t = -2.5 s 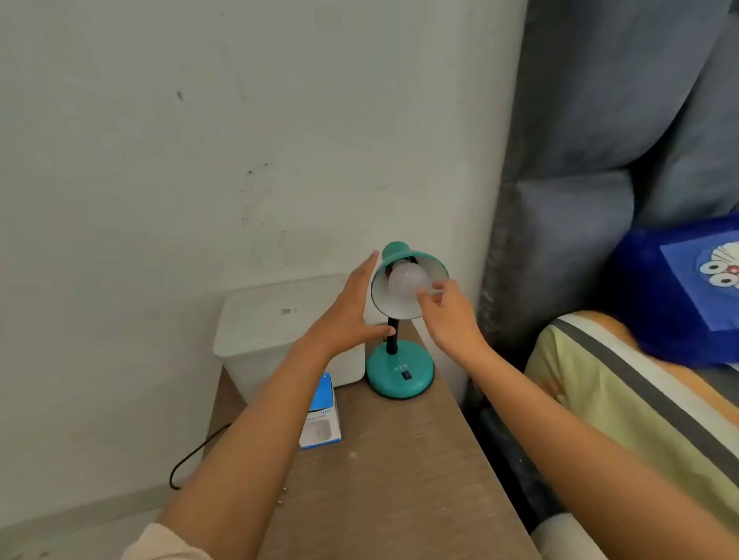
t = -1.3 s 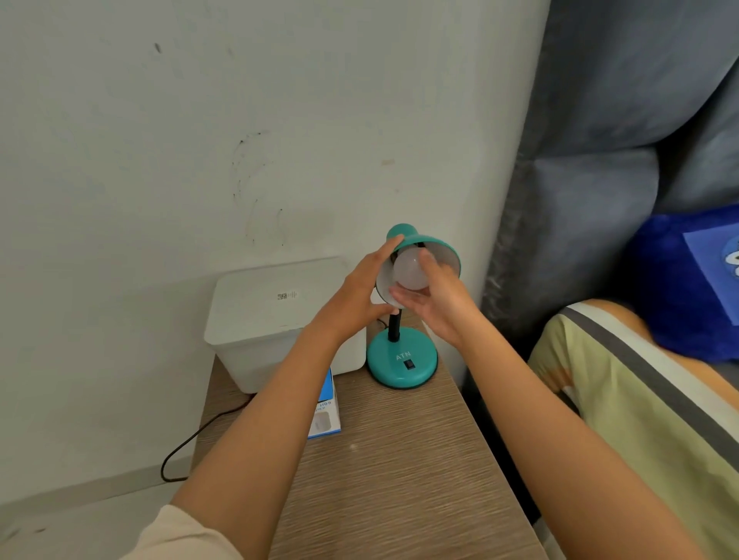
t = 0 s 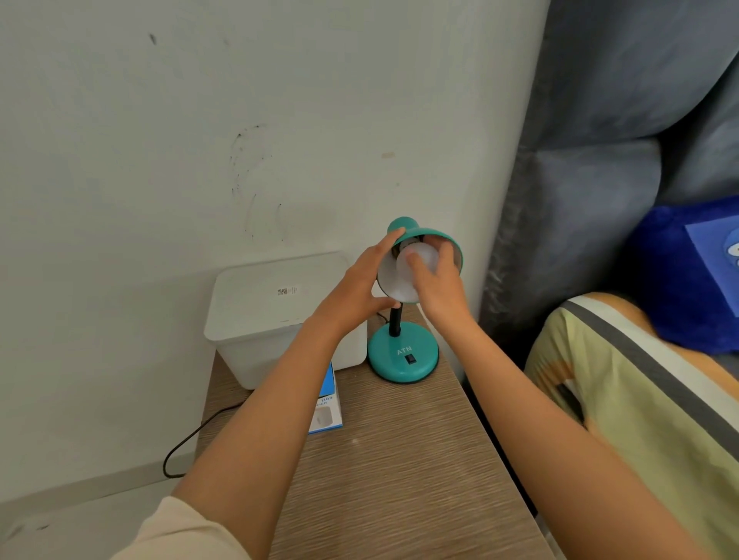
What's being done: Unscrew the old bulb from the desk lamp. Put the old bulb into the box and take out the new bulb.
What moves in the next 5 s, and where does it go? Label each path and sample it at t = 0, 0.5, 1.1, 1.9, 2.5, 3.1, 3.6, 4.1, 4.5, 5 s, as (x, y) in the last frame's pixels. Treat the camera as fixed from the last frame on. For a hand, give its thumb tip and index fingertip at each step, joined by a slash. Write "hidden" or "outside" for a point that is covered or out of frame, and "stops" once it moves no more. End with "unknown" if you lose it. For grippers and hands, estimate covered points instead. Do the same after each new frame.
white light bulb: (417, 261) (416, 263) (417, 261) (423, 280) (380, 398) (355, 389) (340, 409) stops
blue and white bulb carton: (327, 403) (327, 403) (327, 403) (327, 403) (327, 403) (313, 390) (315, 396) (314, 403) stops
left hand: (403, 300)/(400, 229) (402, 301)/(399, 230) (402, 302)/(399, 231) (398, 300)/(399, 225) (327, 385)/(282, 355) (339, 399)/(292, 358) (335, 410)/(295, 364) (332, 409)/(290, 361) stops
right hand: (406, 252)/(423, 232) (396, 254)/(421, 235) (403, 244)/(424, 234) (402, 283)/(424, 253) (366, 403)/(389, 378) (348, 390)/(371, 359) (313, 396)/(304, 362) (313, 372)/(308, 366) (320, 336)/(319, 334) (308, 401)/(296, 382)

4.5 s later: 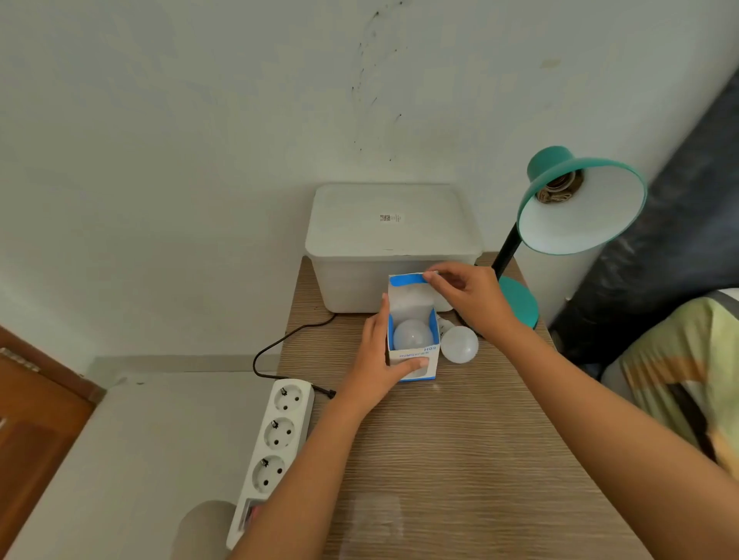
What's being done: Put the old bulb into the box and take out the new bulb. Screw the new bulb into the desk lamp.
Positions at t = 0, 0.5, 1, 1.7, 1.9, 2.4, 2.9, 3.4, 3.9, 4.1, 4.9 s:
white light bulb: (412, 335) (413, 334) (418, 329) (434, 340) (454, 326) (450, 299) (451, 321) (448, 313) (469, 315) (500, 314) (596, 203)
blue and white bulb carton: (413, 342) (413, 344) (416, 345) (406, 348) (402, 350) (406, 361) (414, 357) (413, 348) (415, 336) (416, 339) (443, 348)
left hand: (425, 355)/(380, 291) (427, 356)/(381, 293) (429, 355)/(383, 290) (422, 363)/(376, 298) (418, 364)/(375, 298) (419, 382)/(384, 310) (424, 376)/(398, 315) (422, 366)/(399, 308) (427, 355)/(402, 297) (429, 359)/(391, 292) (552, 259)/(589, 153)
right hand: (428, 273)/(424, 270) (404, 337)/(391, 315) (402, 329)/(396, 317) (413, 351)/(418, 323) (433, 330)/(438, 308) (432, 296)/(439, 283) (432, 328)/(449, 293) (429, 322)/(449, 289) (450, 318)/(464, 291) (478, 314)/(494, 286) (573, 207)/(599, 182)

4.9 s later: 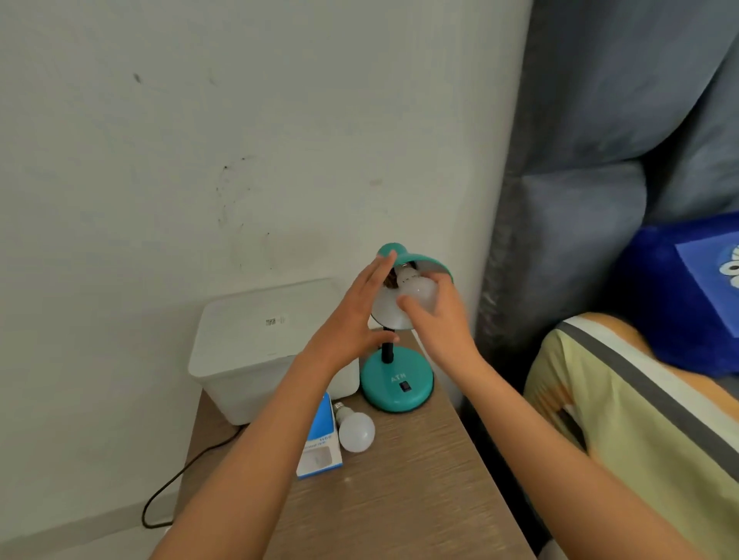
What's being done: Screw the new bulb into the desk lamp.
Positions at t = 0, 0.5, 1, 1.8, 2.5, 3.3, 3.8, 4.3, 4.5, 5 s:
left hand: (403, 336)/(395, 255) (399, 328)/(389, 261) (395, 330)/(388, 260) (394, 333)/(387, 260) (395, 332)/(388, 261) (392, 332)/(385, 261) (393, 332)/(386, 259) (389, 337)/(385, 256) (360, 349)/(342, 290) (244, 368)/(196, 344)
right hand: (401, 294)/(418, 270) (402, 282)/(415, 283) (400, 276)/(414, 275) (393, 284)/(417, 274) (392, 286)/(414, 279) (387, 287)/(411, 279) (391, 285)/(412, 270) (408, 308)/(423, 281) (399, 361)/(408, 325) (324, 356)/(362, 314)

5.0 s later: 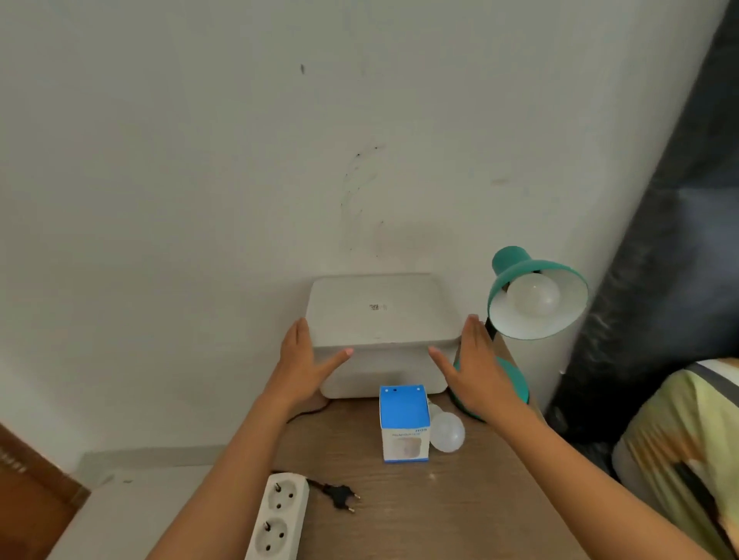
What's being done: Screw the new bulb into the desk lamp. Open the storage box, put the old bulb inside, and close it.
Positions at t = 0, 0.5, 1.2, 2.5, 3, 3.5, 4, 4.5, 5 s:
white light bulb: (446, 430) (446, 430) (446, 430) (446, 430) (446, 430) (446, 430) (437, 421) (421, 318) (392, 306)
white storage box lid: (381, 308) (377, 306) (364, 275) outside (464, 557) stops
left hand: (355, 347)/(310, 317) (345, 342)/(311, 308) (326, 308)/(290, 276) outside outside (354, 402)/(312, 368) (356, 330)/(304, 309) stops
right hand: (430, 349)/(471, 315) (419, 330)/(452, 301) (407, 302)/(448, 266) outside outside/(568, 549) (472, 473)/(489, 424) (423, 430)/(429, 399) (408, 338)/(416, 300) (385, 320)/(391, 291)

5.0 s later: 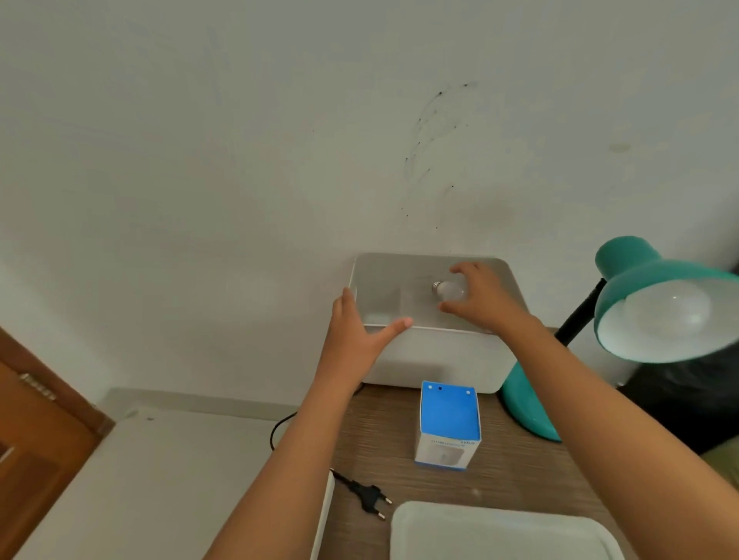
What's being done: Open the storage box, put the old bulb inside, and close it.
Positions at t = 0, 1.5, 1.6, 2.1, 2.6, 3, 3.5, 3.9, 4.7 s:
white storage box lid: (502, 538) (502, 538) (502, 538) outside (451, 413) (433, 311) (432, 290) (430, 287) (434, 291)
left hand: (412, 318)/(348, 281) outside/(359, 556) outside outside (386, 473)/(352, 416) (381, 327)/(355, 293) (388, 291)/(365, 284) (383, 282)/(358, 277) (382, 291)/(367, 277)
right hand: (440, 305)/(449, 271) outside outside outside (545, 490)/(594, 438) (491, 339)/(518, 337) (482, 301)/(504, 300) (479, 293)/(502, 292) (498, 305)/(528, 283)

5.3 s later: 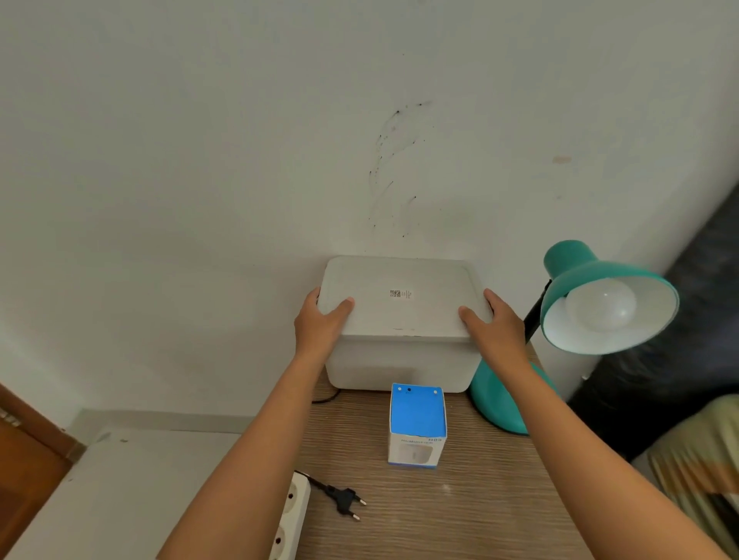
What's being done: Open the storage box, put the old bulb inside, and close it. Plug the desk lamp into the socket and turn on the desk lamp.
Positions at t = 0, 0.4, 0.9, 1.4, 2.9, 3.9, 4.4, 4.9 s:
black lamp plug with cord: (344, 499) (344, 499) (339, 499) (338, 467) (285, 494) stops
left hand: (350, 296)/(334, 286) (317, 337)/(290, 318) (315, 551)/(266, 492) (299, 538)/(252, 482) (313, 521)/(292, 479) (528, 423)/(476, 385) (526, 416)/(480, 381) (518, 422)/(473, 388)
right hand: (465, 304)/(485, 288) (446, 321)/(465, 293) (335, 486)/(336, 459) (323, 459)/(321, 451) (366, 520)/(359, 510) (526, 394)/(553, 368) (532, 392)/(557, 366) (523, 397)/(548, 371)

